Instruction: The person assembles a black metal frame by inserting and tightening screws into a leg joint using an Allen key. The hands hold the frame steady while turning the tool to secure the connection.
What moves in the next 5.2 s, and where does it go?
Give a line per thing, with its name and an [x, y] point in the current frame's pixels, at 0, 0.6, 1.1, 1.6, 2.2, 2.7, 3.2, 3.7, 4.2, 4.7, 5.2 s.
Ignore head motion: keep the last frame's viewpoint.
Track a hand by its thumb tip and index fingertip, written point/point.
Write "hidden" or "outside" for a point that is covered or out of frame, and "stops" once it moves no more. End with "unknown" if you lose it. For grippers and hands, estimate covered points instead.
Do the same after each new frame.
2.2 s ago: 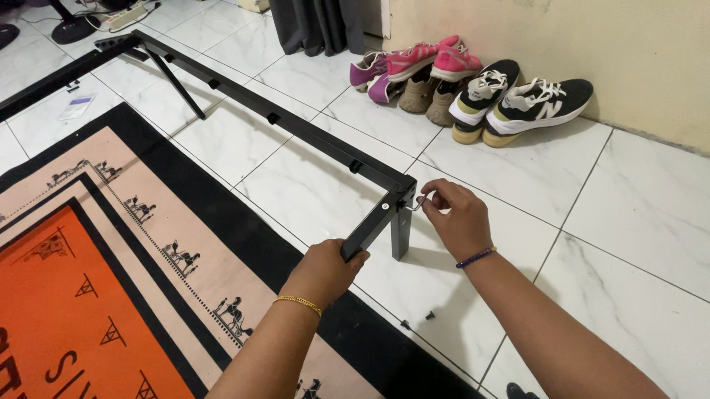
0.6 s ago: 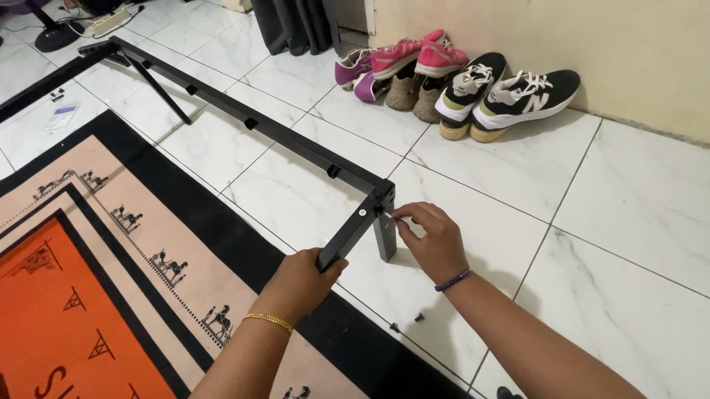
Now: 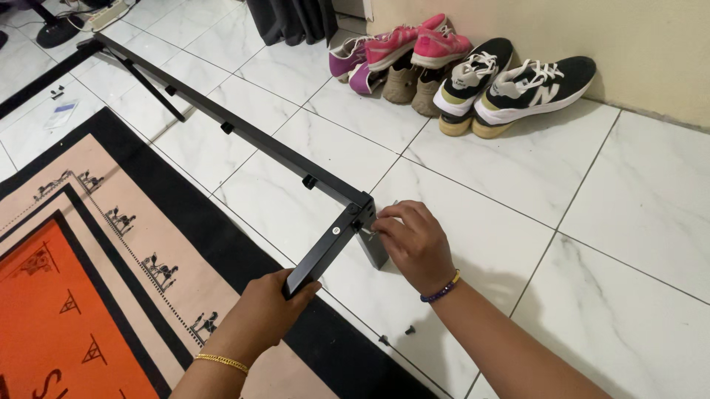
black metal frame: [242, 127] [239, 128] [234, 130] [232, 134] stops
silver Allen key: [369, 231] [368, 240] [415, 257] [417, 298] hidden hidden hidden hidden hidden [429, 242] [425, 233]
black screw: [409, 330] [409, 330] [409, 330] [407, 306] [371, 212] [373, 214] [372, 209] [373, 206] [374, 204] stops
right hand: [382, 231]/[378, 226] [364, 236]/[369, 239] [410, 259]/[402, 261] [407, 306]/[408, 303] [379, 212]/[384, 204] [379, 214]/[387, 206] [375, 212]/[380, 199] [377, 208]/[382, 204] [377, 210]/[379, 210] [414, 200]/[394, 220] [410, 205]/[411, 204]

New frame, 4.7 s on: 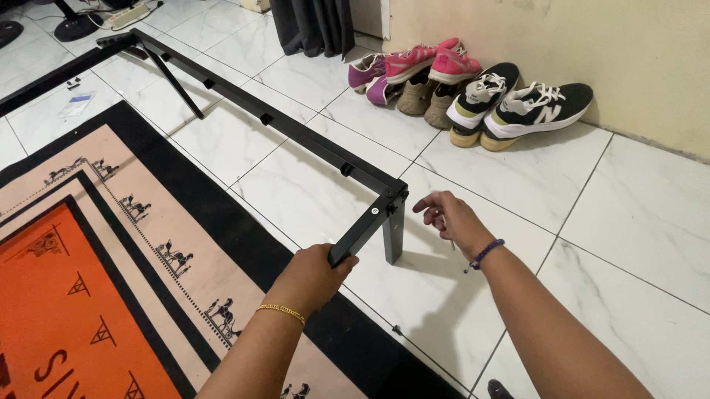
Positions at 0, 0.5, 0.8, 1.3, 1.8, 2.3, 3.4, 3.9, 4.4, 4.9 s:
silver Allen key: [449, 236] [448, 226] [442, 232] [412, 226] [404, 229] [396, 227] [416, 205] [406, 215] [389, 224] [416, 205]
right hand: [438, 196]/[417, 215] [436, 199]/[436, 199] [433, 208]/[425, 203] [406, 218]/[409, 219] [401, 220]/[404, 221] [404, 211]/[408, 214] [412, 204]/[415, 214] [408, 221]/[411, 210] [399, 215]/[403, 212] [421, 199]/[426, 194]

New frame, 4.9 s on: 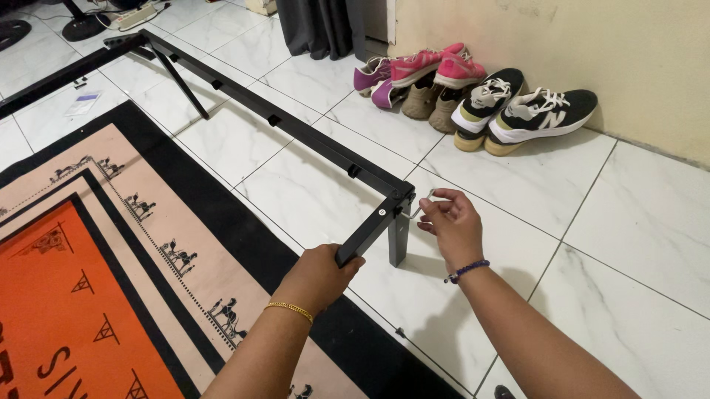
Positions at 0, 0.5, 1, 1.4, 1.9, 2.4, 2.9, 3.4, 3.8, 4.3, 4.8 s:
silver Allen key: [420, 206] [407, 222] [400, 229] [396, 236] [394, 238] [393, 237] [396, 234] [399, 237] [398, 234] [395, 236] [422, 217]
right hand: [425, 201]/[431, 195] [408, 231]/[405, 228] [406, 223]/[395, 236] [403, 224]/[395, 232] [392, 254]/[404, 212] [390, 247]/[408, 213] [389, 249]/[407, 213] [416, 214]/[393, 233] [415, 213]/[392, 230] [398, 225]/[393, 234] [422, 213]/[419, 224]

